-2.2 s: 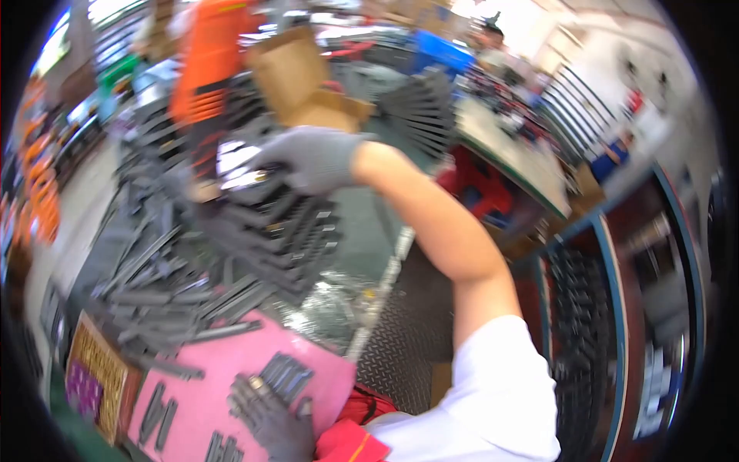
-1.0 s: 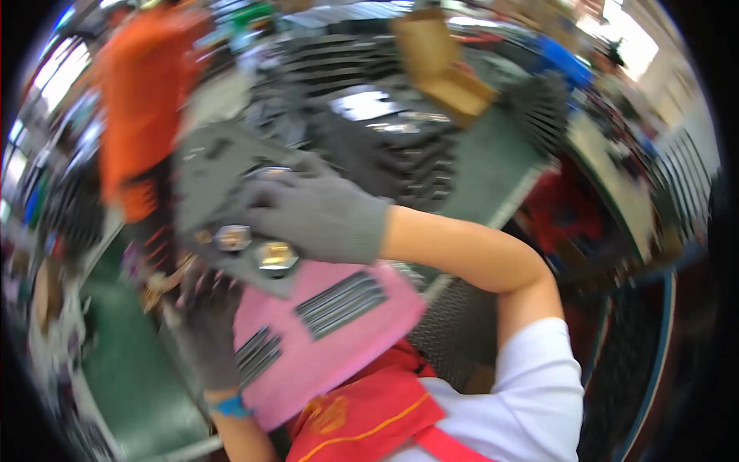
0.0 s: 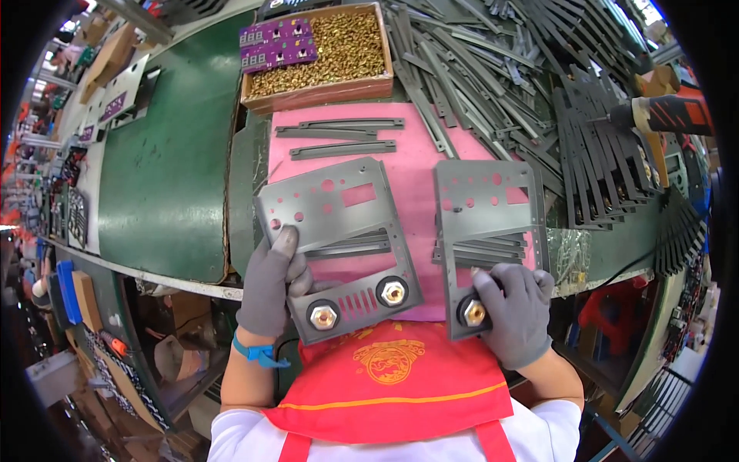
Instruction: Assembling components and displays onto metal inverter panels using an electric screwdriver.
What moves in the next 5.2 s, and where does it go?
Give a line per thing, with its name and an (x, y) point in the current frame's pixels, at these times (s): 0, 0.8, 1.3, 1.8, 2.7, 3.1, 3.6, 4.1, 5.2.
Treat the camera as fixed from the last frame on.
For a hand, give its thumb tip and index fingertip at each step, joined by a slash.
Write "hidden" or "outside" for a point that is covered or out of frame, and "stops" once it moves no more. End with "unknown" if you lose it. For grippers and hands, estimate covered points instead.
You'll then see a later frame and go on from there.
orange electric screwdriver: (670, 114) (670, 114) (670, 114) (684, 160) (636, 241) (611, 263) (599, 271) (608, 256) (606, 240)
gray metal inverter panel: (491, 237) (466, 220) (466, 220) (466, 220) (466, 220) (466, 220) (466, 220) (455, 234) (473, 235)
gray metal inverter panel: (338, 245) (342, 214) stops
handful of brass screws: hidden (358, 51) (371, 44) (360, 45) (413, 189) hidden hidden hidden hidden
left hand: (284, 227)/(295, 241) (355, 64)/(358, 44) (379, 48)/(374, 25) (373, 52)/(361, 47) (411, 150)/(435, 175) (459, 208)/(479, 230) (468, 213)/(492, 237) (456, 323)/(463, 299) (465, 316)/(475, 303)
right hand: (484, 302)/(478, 274) (518, 242)/(523, 210) (711, 192)/(703, 159) (680, 154)/(643, 109) (681, 246)/(660, 236) (665, 281)/(650, 269) (642, 231)/(632, 219) (635, 235)/(631, 226) (632, 271)/(630, 261)

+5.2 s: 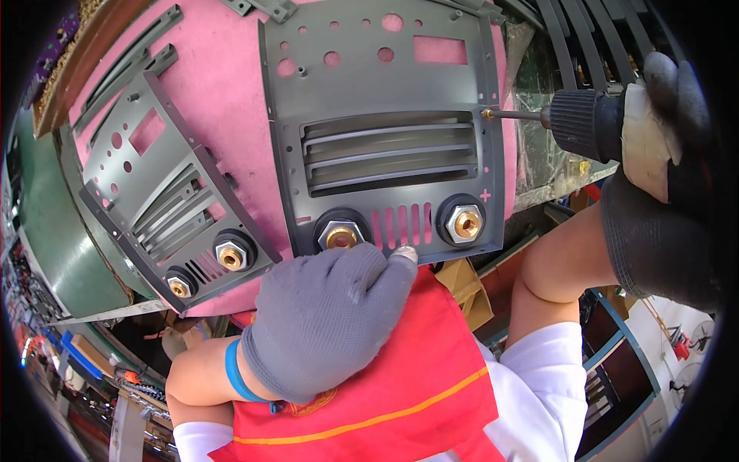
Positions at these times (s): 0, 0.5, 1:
gray metal inverter panel: (387, 129) (389, 128) (469, 134)
left hand: (395, 276)/(404, 262) (398, 285)/(413, 257) (465, 286)/(481, 255)
right hand: (672, 203)/(662, 174) (684, 234)/(678, 208) (677, 258)/(674, 243)

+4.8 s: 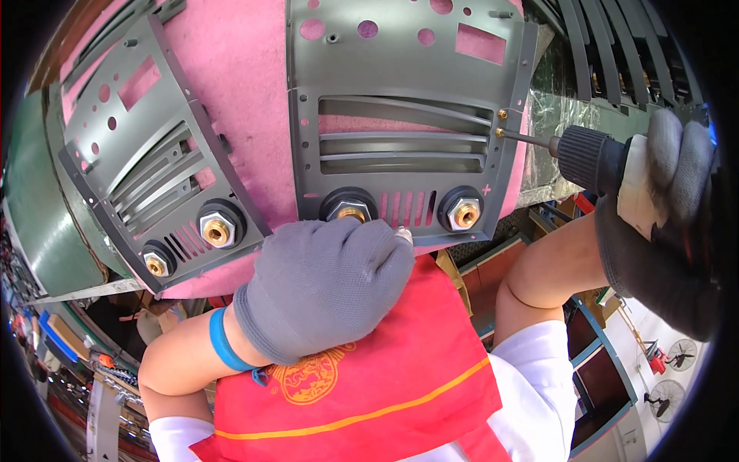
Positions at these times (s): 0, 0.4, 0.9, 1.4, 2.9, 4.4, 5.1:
orange electric screwdriver: (629, 171) (671, 262) hidden hidden (626, 207) (679, 276) (658, 312)
gray metal inverter panel: (404, 113) (405, 91) (405, 91) (405, 91) (410, 127) (413, 83) (413, 83)
handful of brass screws: hidden hidden (399, 160) hidden hidden hidden (411, 222)
left hand: (380, 269)/(404, 237) (433, 129)/(463, 127) (432, 59)/(467, 120) (422, 67)/(470, 156) (382, 270)/(409, 247) (435, 60)/(477, 128) (447, 130)/(463, 204)
right hand: (680, 242)/(674, 186) (656, 402)/(696, 272) unknown

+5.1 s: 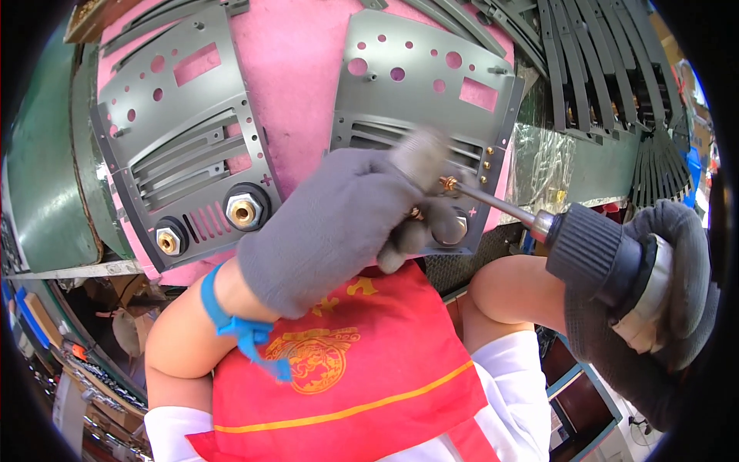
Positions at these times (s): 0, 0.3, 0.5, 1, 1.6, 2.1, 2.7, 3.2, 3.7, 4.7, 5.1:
orange electric screwdriver: (624, 266) (596, 230) (592, 234) (585, 228) (595, 250) outside hidden (108, 184) (593, 53) (488, 28) (441, 18)
gray metal inverter panel: (421, 125) (414, 137) (413, 142) (410, 143) (420, 129) (400, 110) stops
gray metal inverter panel: (179, 144) (179, 144) (179, 144) (179, 144) (179, 144) (179, 144) (179, 144) (179, 144) (224, 152) (209, 150) (205, 150)
handful of brass screws: (416, 213) hidden hidden hidden hidden (200, 203) hidden hidden hidden hidden hidden
brass screw: (449, 184) (483, 191) (483, 192) (476, 196) (485, 184) hidden hidden hidden hidden hidden hidden
brass screw: hidden hidden hidden hidden hidden hidden hidden (233, 152) (330, 84) (316, 106) (302, 109)
left hand: (450, 138)/(456, 205) (400, 274)/(410, 234) (378, 265)/(390, 247) (367, 267)/(384, 247) (389, 261)/(408, 239) (164, 168)/(223, 139) (101, 157)/(164, 150) (112, 164)/(188, 159) (202, 288)/(203, 272) (198, 286)/(195, 262) (201, 284)/(198, 263)
right hand: (692, 311)/(677, 290) (668, 324)/(657, 298) (656, 326)/(643, 298) (642, 339)/(630, 308) (663, 363)/(648, 331) unknown

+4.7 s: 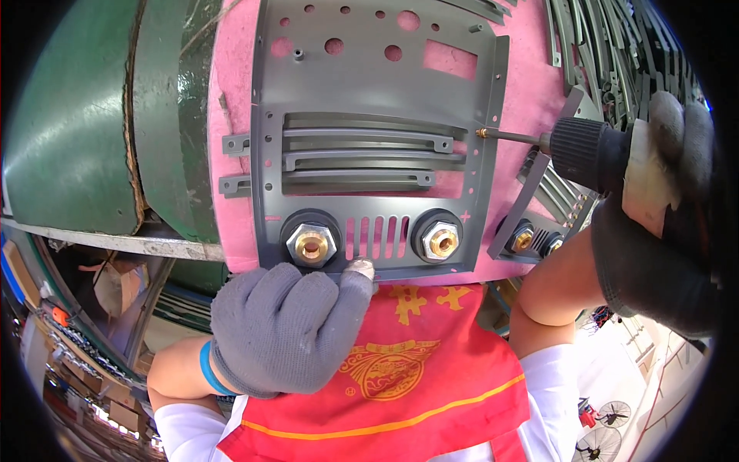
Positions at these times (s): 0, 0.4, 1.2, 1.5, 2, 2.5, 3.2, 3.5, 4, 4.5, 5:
orange electric screwdriver: (629, 164) (621, 155) (671, 313) (670, 325) (669, 308) (636, 234) (603, 194) (630, 248) (654, 399) hidden (658, 392)
gray metal inverter panel: (375, 133) (376, 133) (386, 113) (386, 113) (379, 119) (342, 122) (354, 125) (355, 122) (348, 116) stops
handful of brass screws: hidden hidden (415, 204) (419, 224) hidden hidden hidden hidden hidden hidden hidden
brass screw: (482, 133) (480, 135) (463, 130) stops
brass screw: hidden hidden hidden (454, 170) (474, 184) (451, 159) (435, 169) hidden hidden hidden hidden
left hand: (332, 289)/(352, 266) (339, 289)/(356, 268) (428, 112)/(465, 152) (443, 123)/(471, 187) (370, 263)/(379, 215) (325, 271)/(337, 255) (322, 281)/(341, 261) (331, 284)/(349, 260) (432, 148)/(466, 139) (448, 106)/(471, 161) (444, 103)/(473, 175)

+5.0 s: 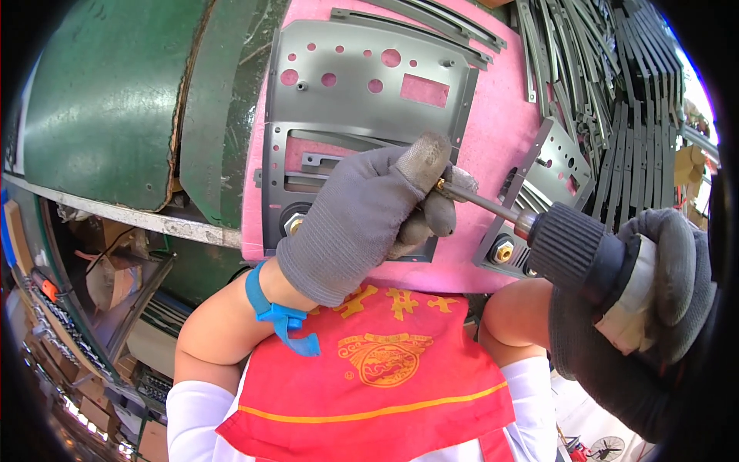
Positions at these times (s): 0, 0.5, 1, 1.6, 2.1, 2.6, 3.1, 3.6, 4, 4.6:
orange electric screwdriver: (612, 271) (605, 263) (578, 215) (563, 213) (550, 211) (563, 238) (574, 253) (609, 253) (619, 256) (607, 257)
gray metal inverter panel: (364, 136) (364, 136) (377, 142) (390, 146) (392, 154) (395, 163) (390, 158) (390, 158) (390, 158) (398, 154)
brass screw: (440, 185) (446, 183) (460, 177) (463, 192) (460, 194) (461, 205) stops
left hand: (432, 124)/(456, 185) (432, 150)/(449, 187) (339, 274)/(359, 254) (351, 273)/(369, 254) (351, 279)/(368, 265) (349, 286)/(366, 270) (377, 282)/(391, 261) (440, 146)/(455, 161) (438, 130)/(466, 182) (361, 274)/(371, 236)
right hand: outside/(597, 424) outside/(578, 423) (576, 398)/(601, 340) (567, 391)/(584, 339) (561, 367)/(577, 309) (597, 360)/(608, 312) (585, 374)/(608, 320) (569, 424)/(608, 349) (612, 446)/(634, 380) (653, 398)/(654, 363)

